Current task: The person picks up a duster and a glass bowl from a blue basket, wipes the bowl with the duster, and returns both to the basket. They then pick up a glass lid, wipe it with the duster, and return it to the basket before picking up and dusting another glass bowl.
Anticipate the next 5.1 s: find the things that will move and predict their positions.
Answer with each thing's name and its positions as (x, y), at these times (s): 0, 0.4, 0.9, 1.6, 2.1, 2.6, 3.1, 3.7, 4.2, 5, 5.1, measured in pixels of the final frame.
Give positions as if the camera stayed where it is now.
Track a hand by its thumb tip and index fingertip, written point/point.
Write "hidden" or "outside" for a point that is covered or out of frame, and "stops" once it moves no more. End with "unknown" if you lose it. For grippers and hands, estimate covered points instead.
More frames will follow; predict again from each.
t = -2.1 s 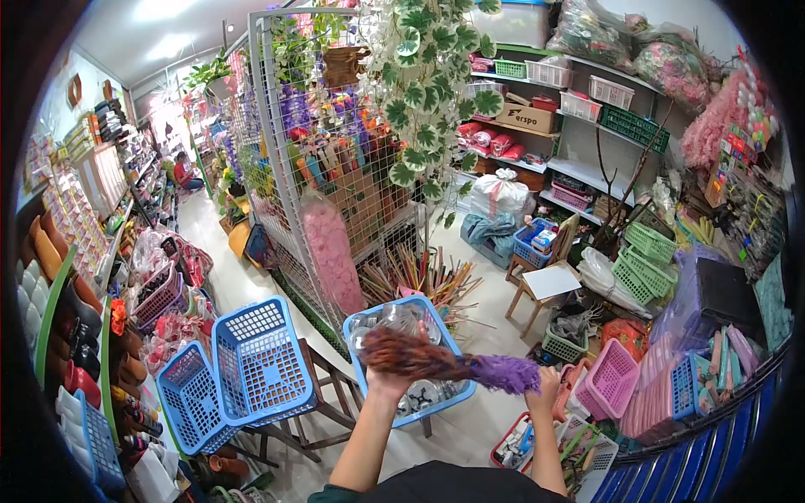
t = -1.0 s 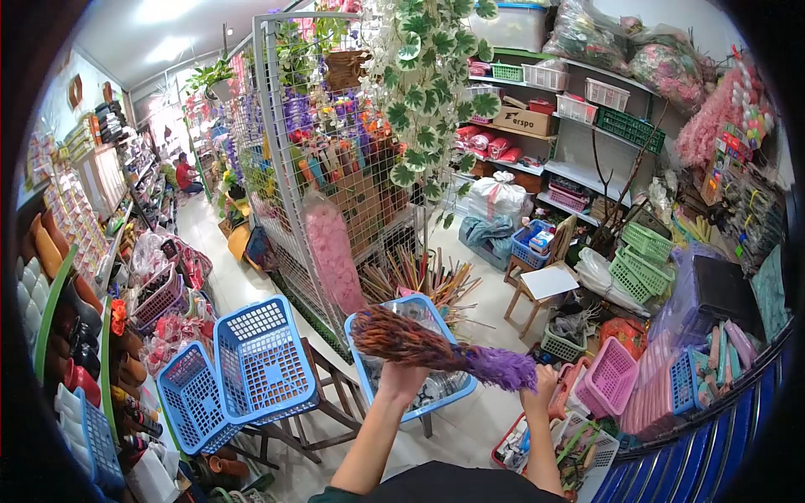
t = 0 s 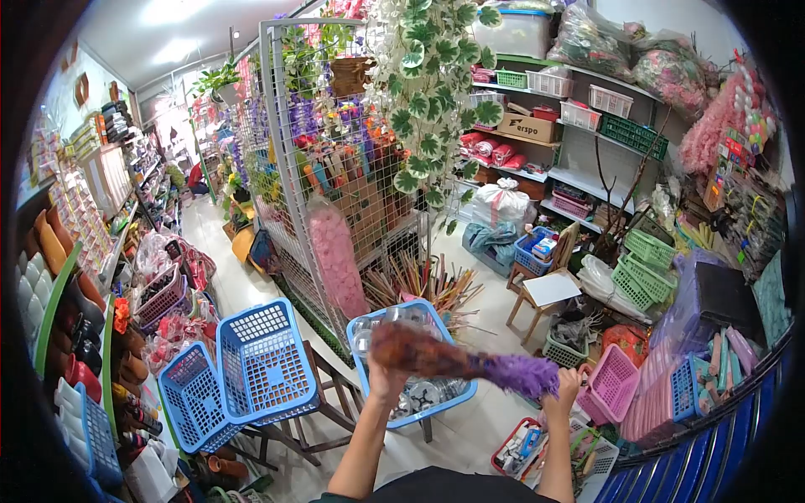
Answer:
purple and brown duster: (473, 363) (475, 372) (487, 356) (492, 349) (491, 324) (396, 339) (390, 340) (395, 348) stops
clear glass bowl: (396, 342) (397, 339) (393, 343) (396, 341) (386, 347) (388, 369) (373, 373) (254, 407) outside hidden hidden
left hand: (370, 342)/(401, 326) (366, 337)/(398, 322) (364, 335)/(392, 323) (367, 333)/(396, 321) (355, 341)/(381, 329) (360, 361)/(382, 354) (345, 367)/(369, 358) (227, 412)/(254, 384) unknown
right hand: (547, 377)/(551, 378) (557, 373)/(565, 377) (558, 369)/(567, 373) (561, 358)/(570, 365) (534, 371)/(539, 366) (414, 384)/(419, 381) (405, 378)/(412, 369) (258, 439)/(238, 374) outside unknown

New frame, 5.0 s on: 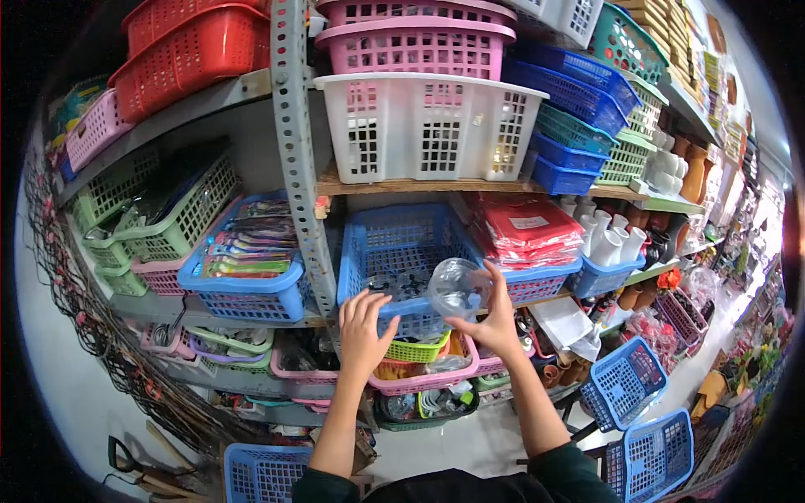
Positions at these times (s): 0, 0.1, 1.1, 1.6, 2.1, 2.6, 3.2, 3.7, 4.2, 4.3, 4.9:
clear glass bowl: (459, 288) (452, 279) (416, 297) (421, 312) (419, 311) (419, 301) (419, 301) hidden hidden hidden hidden
left hand: (395, 317)/(386, 296) (393, 320)/(384, 299) (384, 332)/(385, 319) (384, 344)/(390, 336) (381, 343)/(388, 333) (380, 331)/(379, 317) (451, 349)/(450, 320) (604, 426)/(621, 406) outside outside outside
right hand: (447, 322)/(486, 262) (443, 312)/(481, 255) (420, 314)/(414, 279) (424, 329)/(417, 291) (413, 325)/(416, 294) (423, 325)/(429, 308) (460, 346)/(468, 318) (604, 433)/(626, 416) outside outside unknown

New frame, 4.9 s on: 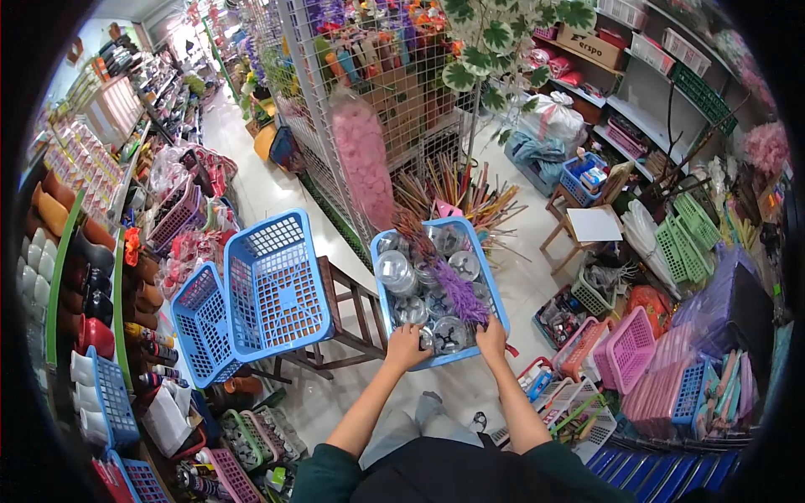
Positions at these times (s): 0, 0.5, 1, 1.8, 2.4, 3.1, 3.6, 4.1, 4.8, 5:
purple and brown duster: (443, 272) (464, 291) (497, 298) (499, 288) (516, 306) (497, 319) (512, 310) (527, 296) (513, 300) (512, 281)
clear glass bowl: (419, 340) (419, 340) (398, 304) (394, 280) (385, 291) (381, 290) (372, 290) (399, 293) (407, 299) (413, 303)
left hand: (430, 351)/(420, 325) (432, 352)/(416, 326) (380, 291)/(396, 290) (360, 266)/(391, 251) (353, 273)/(390, 254) (348, 274)/(382, 255) (341, 275)/(374, 255) (361, 272)/(393, 252) (382, 282)/(399, 260) (387, 286)/(403, 261)
right hand: (477, 327)/(485, 317) (504, 349)/(514, 344) (546, 357)/(556, 346) (595, 342)/(601, 329) (615, 350)/(623, 340) (612, 363)/(618, 351) (612, 357)/(621, 344) (619, 354)/(630, 341) (609, 360)/(618, 350) (602, 352)/(612, 345)

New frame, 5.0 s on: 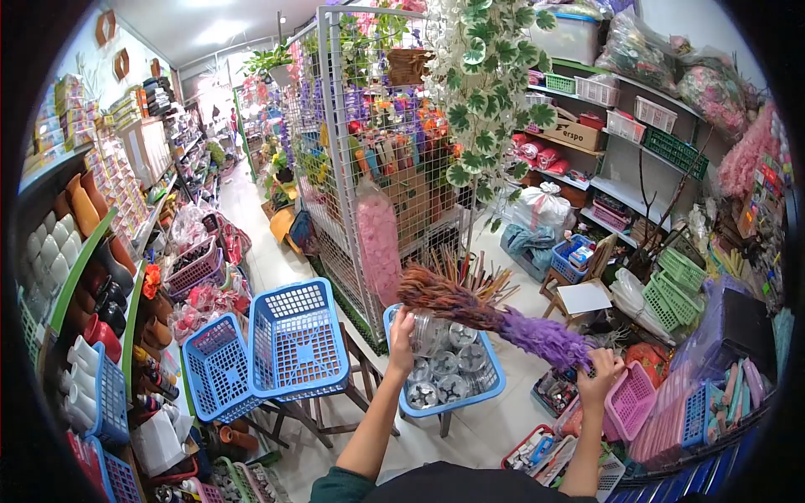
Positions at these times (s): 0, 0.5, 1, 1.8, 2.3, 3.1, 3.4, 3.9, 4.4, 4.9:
purple and brown duster: (501, 322) (490, 337) (499, 324) (501, 317) (499, 329) (485, 350) (489, 344) (478, 350) (490, 345) (490, 350)
clear glass bowl: (426, 331) (419, 332) (434, 337) (428, 318) (398, 304) (389, 303) (396, 306) (408, 309) stops
left hand: (408, 316)/(418, 303) (399, 319)/(412, 311) (404, 316)/(427, 312) (398, 301)/(429, 293) (377, 300)/(400, 283) (370, 299)/(394, 280) (381, 301)/(406, 286) (382, 306)/(408, 293) (379, 299)/(417, 290) (387, 300)/(416, 296)
right hand: (581, 365)/(587, 357) (573, 368)/(580, 359) (573, 367)/(581, 356) (564, 365)/(571, 356) (560, 374)/(567, 365) (558, 379)/(562, 372) (561, 379)/(567, 372) (557, 380)/(563, 371) (566, 378)/(571, 369) (567, 375)/(573, 367)

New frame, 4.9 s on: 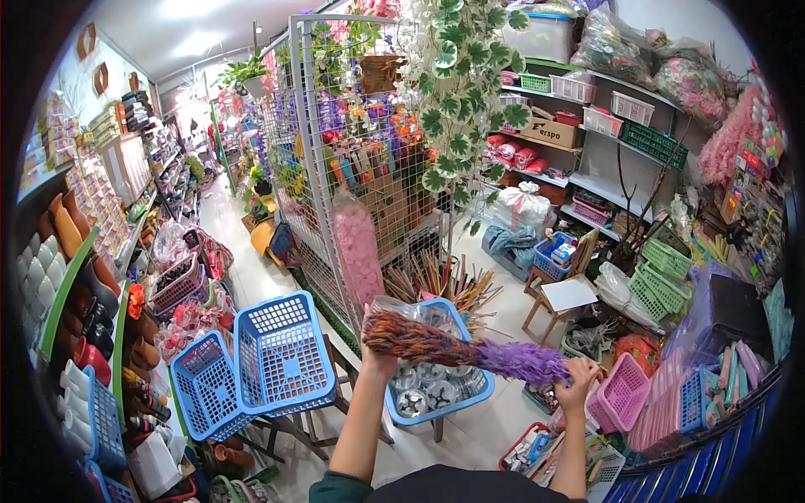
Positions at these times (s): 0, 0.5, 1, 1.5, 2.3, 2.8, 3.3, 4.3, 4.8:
purple and brown duster: (475, 355) (487, 340) (498, 325) (493, 326) (493, 348) (506, 344) (510, 327) (439, 343) (438, 336)
clear glass bowl: (394, 319) (410, 329) (424, 328) (431, 329) (423, 319) (421, 319) (429, 327) (398, 353) (388, 359)
left hand: (367, 311)/(396, 306) (402, 323)/(405, 309) (434, 336)/(409, 299) (449, 344)/(403, 295) (446, 343)/(385, 287) (444, 342)/(382, 287) (449, 347)/(393, 293) (418, 368)/(366, 330) (409, 378)/(353, 334)
right hand: (555, 375)/(560, 366) (559, 374)/(566, 364) (564, 369)/(573, 361) (567, 368)/(576, 357) (580, 371)/(590, 358) (579, 370)/(590, 355) (576, 369)/(586, 357) (436, 389)/(437, 386) (415, 354)/(415, 339)

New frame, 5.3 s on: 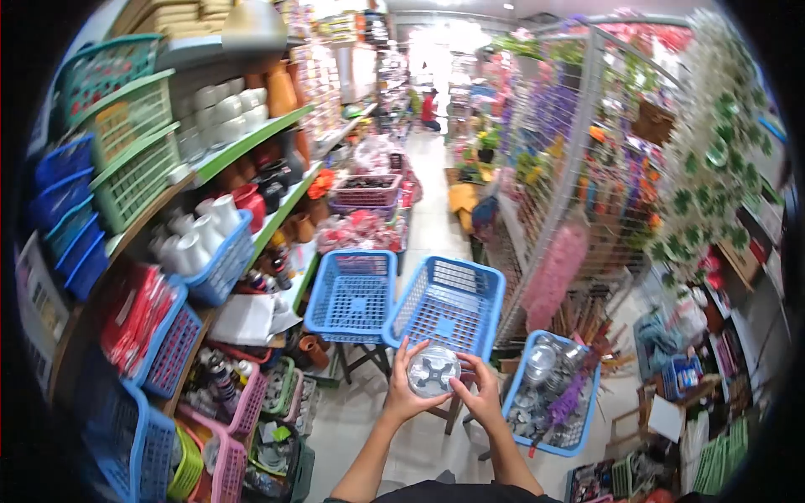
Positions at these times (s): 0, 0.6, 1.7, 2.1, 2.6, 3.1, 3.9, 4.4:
clear glass bowl: (433, 371) (198, 433) (117, 453) (117, 456) (124, 476) (130, 478) hidden hidden
large blue plastic basket: (123, 443) (123, 443) (111, 444) (114, 448) (112, 450) (110, 452) (106, 448) (101, 441)
left hand: (450, 395)/(405, 337) (257, 432)/(190, 399) (156, 485)/(141, 477) (181, 501)/(166, 492) outside/(165, 494) outside/(163, 494) (151, 486)/(135, 475) (155, 480)/(132, 468)
right hand: (449, 382)/(458, 356) (246, 437)/(239, 394) (142, 466)/(116, 413) (137, 467)/(112, 420) (144, 488)/(114, 451) (149, 491)/(121, 451) (151, 462)/(137, 456) (153, 461)/(130, 449)

